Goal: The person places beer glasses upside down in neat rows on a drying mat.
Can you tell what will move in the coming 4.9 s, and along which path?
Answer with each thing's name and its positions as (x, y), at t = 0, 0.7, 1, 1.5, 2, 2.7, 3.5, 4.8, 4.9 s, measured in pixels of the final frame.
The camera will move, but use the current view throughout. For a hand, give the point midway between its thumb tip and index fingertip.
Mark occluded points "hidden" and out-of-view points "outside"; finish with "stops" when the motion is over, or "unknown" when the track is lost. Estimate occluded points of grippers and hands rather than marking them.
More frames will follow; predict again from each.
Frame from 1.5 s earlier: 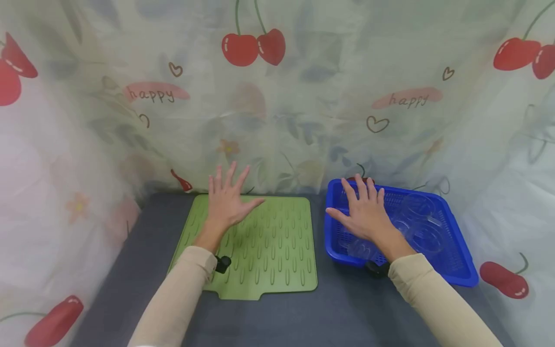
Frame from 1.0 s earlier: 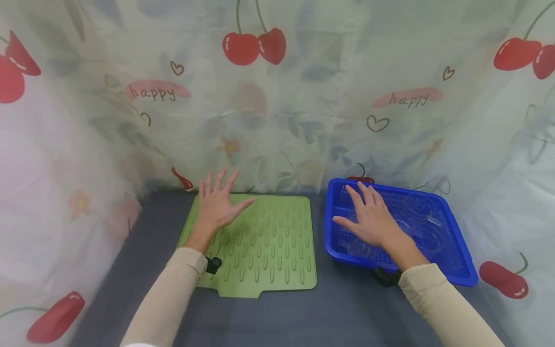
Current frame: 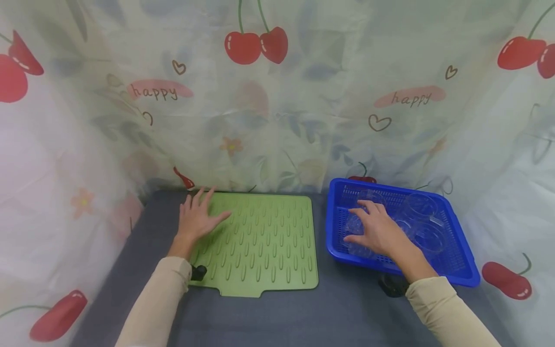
clear beer glass with handle: (362, 243) (364, 239) (365, 234) (365, 230) (365, 227) (364, 222) (348, 195) (295, 186) (292, 184)
left hand: (223, 199) (213, 210) (212, 213) (212, 217) unknown
right hand: (344, 222) (349, 225) (353, 228) (354, 229) (355, 230) (361, 211) (360, 182) (314, 177) (311, 176)

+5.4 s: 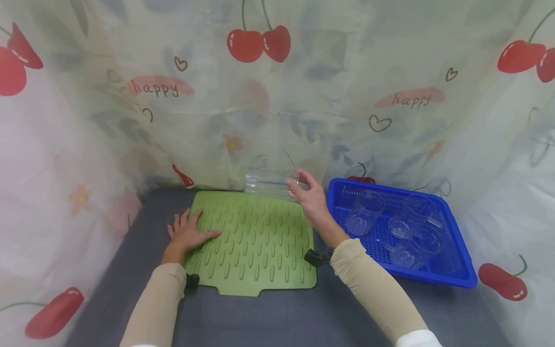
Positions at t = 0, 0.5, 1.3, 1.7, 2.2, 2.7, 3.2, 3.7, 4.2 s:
clear beer glass with handle: (271, 185) (256, 190) (240, 194) (235, 194) (231, 198) (227, 198) stops
right hand: (290, 176) (272, 179) (255, 184) (250, 184) (247, 187) (246, 186) (245, 186) (243, 195) (235, 202)

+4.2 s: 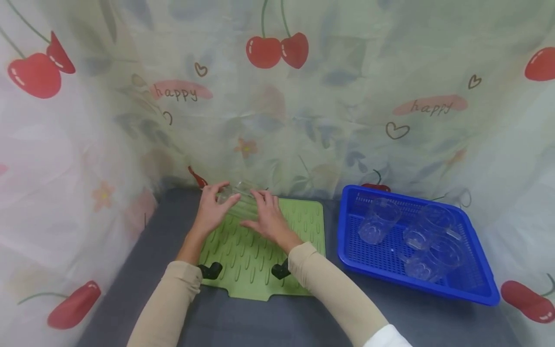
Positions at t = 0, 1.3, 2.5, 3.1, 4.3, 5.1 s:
left hand: (237, 188) (222, 215) unknown
right hand: (247, 205) (251, 205) (239, 202) (236, 202) (236, 204) (253, 199)

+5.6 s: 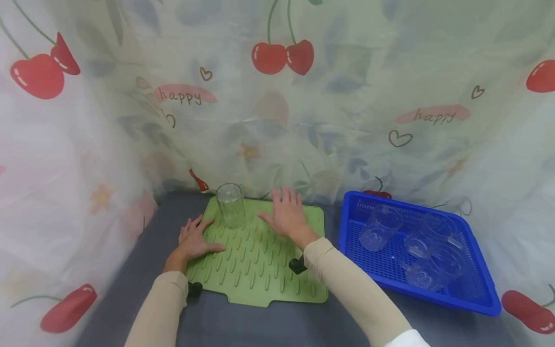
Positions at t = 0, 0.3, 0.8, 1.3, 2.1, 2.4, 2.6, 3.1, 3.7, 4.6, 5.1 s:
right hand: (266, 198) (270, 197) (284, 194) unknown

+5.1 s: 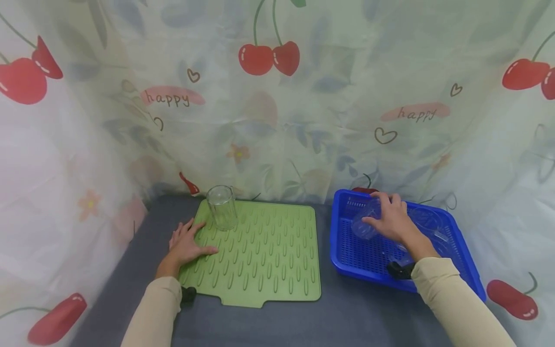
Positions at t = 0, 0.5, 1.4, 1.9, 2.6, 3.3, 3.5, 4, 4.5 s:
clear beer glass with handle: (370, 218) (367, 207) (359, 192) (349, 191) (331, 195) (308, 197) (304, 198) (298, 202) (294, 203)
right hand: (365, 205) (369, 198) (371, 185) (361, 185) (342, 190) (320, 194) (314, 194) (304, 195) (299, 195)

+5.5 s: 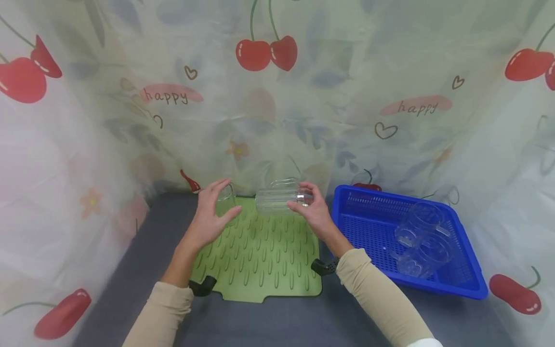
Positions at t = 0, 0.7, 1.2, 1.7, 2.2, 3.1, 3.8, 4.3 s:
clear beer glass with handle: (283, 200) (280, 201) (278, 200) (276, 200) (275, 200) (270, 205) (266, 201) (270, 198)
left hand: (238, 193) (262, 196) (260, 195) (258, 197) (261, 197) (267, 202) (245, 194) (215, 199)
right hand: (293, 193) (291, 193) (290, 193) (288, 194) (285, 196) (272, 207) (270, 203) (273, 199)

